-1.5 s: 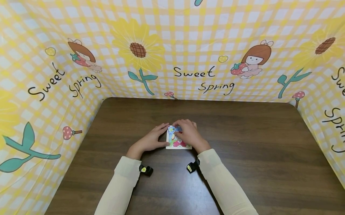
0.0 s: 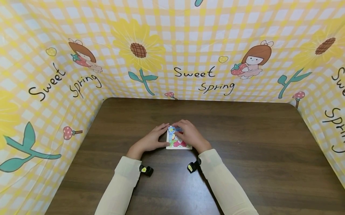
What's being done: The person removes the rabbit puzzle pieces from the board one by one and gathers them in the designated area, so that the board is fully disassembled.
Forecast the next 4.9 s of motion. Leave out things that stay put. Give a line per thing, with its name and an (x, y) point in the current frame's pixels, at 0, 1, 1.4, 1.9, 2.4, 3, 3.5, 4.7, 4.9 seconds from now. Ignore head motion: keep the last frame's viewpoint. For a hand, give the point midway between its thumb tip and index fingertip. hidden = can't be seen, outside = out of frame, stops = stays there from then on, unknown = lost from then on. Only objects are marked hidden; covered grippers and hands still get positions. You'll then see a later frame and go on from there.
blue corner puzzle piece with yellow patch: (171, 129) (197, 125) (209, 127) stops
right hand: (168, 129) (192, 125) (204, 127) (204, 127) (204, 127) (199, 124) (187, 123) (175, 127) (175, 127)

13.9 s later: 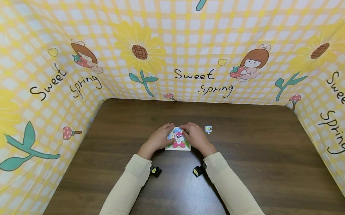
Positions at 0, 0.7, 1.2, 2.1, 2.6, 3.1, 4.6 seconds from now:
blue and pink puzzle piece: (178, 131) (178, 131) (178, 131) (179, 131) (179, 131) (179, 131) (213, 125)
right hand: (175, 129) (174, 130) (175, 129) (175, 130) (175, 130) (175, 130) (209, 125)

